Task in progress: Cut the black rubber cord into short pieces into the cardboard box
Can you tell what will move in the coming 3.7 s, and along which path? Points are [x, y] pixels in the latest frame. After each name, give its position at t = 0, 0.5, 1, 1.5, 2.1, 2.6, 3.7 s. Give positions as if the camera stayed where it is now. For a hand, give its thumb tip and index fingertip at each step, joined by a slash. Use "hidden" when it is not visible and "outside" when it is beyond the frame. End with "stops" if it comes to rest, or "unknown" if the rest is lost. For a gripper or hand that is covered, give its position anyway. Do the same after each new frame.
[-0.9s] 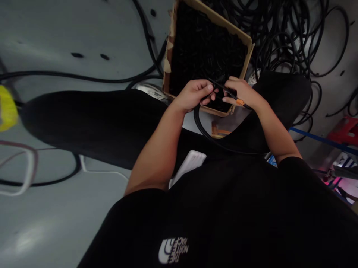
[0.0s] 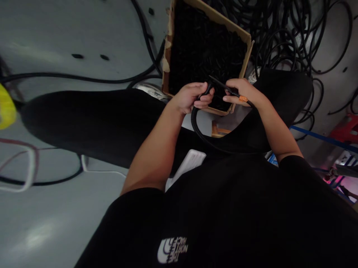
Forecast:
black rubber cord: [194, 121] [216, 93] [215, 93] [197, 102] [202, 118] [209, 117] [205, 118]
orange and black scissors: [234, 93] [233, 95] [229, 104] [248, 98] [223, 92] [222, 94] [220, 97]
left hand: [217, 80]/[210, 95] [215, 71]/[207, 76] [218, 70]/[210, 76] [184, 47]/[198, 58] [215, 88]/[213, 83] [215, 93]/[215, 88] [215, 94]/[213, 91]
right hand: [216, 100]/[226, 96] [209, 98]/[220, 100] [207, 105]/[223, 106] [228, 97]/[233, 96] [212, 96]/[217, 95] unknown

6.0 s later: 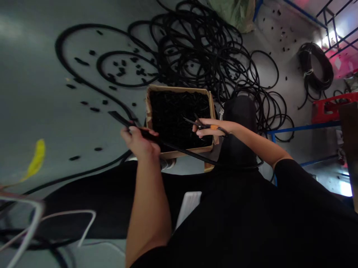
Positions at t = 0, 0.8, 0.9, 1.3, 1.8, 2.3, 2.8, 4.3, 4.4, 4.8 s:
black rubber cord: [168, 145] [184, 159] [184, 160] [186, 162] [185, 163] [186, 158] [186, 159] [176, 158] [178, 160] [183, 165]
orange and black scissors: [207, 127] [201, 129] [200, 130] [197, 131] [197, 131] [199, 130] [196, 131] [196, 127] [197, 129] [196, 130]
left hand: [134, 120]/[133, 126] [183, 127]/[177, 129] unknown
right hand: [193, 135]/[195, 132] [194, 133]/[195, 131] [194, 134]/[195, 132] [187, 136]/[195, 134] [189, 136]/[196, 134] [193, 136]/[194, 134] [186, 136]/[193, 134] [183, 134]/[189, 130] [185, 135]/[190, 131] [185, 135]/[193, 133]

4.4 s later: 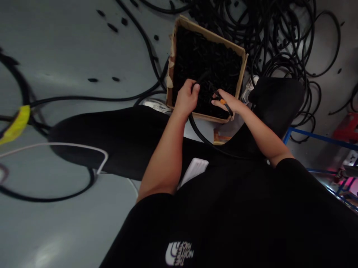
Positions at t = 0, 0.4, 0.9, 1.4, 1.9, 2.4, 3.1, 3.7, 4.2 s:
black rubber cord: [194, 125] [195, 131] [198, 128] [200, 125] [200, 126] [200, 128] [203, 122] [203, 124] [200, 126]
left hand: [206, 81]/[203, 84] [210, 94]/[208, 95] unknown
right hand: [206, 101]/[212, 98] [207, 101]/[215, 103] [211, 107]/[217, 107] [211, 107]/[214, 105] [209, 102]/[215, 103] [213, 107]/[217, 106] [211, 104]/[213, 101] [211, 102]/[215, 101] [214, 104]/[217, 103]

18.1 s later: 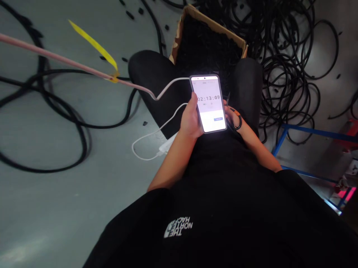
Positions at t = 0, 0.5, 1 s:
orange and black scissors: [232, 113] [232, 113] [241, 111]
smartphone: [208, 103] [209, 104] [219, 107]
left hand: [191, 82]/[218, 88] [192, 85]/[218, 90] [214, 95]/[224, 95]
right hand: [217, 104]/[219, 108] [218, 102]/[218, 109] [227, 100]/[228, 107]

